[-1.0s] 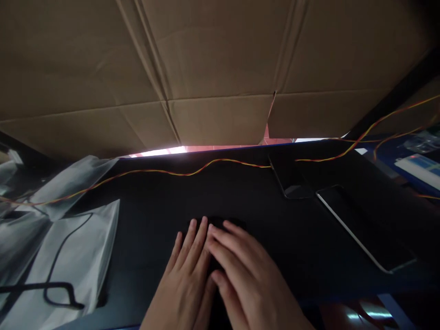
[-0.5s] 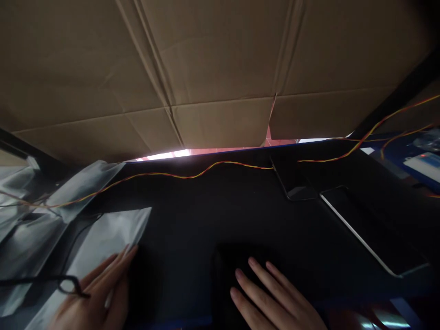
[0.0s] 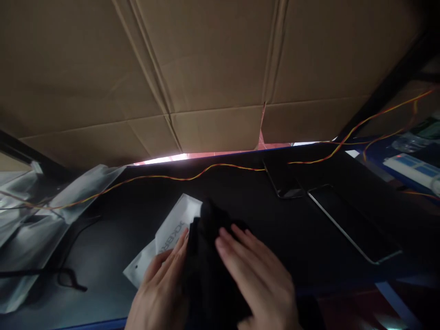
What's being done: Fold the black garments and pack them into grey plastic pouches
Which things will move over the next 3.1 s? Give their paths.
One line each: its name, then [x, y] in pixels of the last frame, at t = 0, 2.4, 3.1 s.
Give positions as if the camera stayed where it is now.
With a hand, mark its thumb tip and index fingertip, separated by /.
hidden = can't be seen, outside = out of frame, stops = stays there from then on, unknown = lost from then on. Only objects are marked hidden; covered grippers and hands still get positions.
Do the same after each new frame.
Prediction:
grey translucent plastic pouch: [167, 243] [192, 229] [191, 239]
left hand: [178, 274]/[196, 232] [214, 290]/[198, 215] [214, 253]/[196, 209]

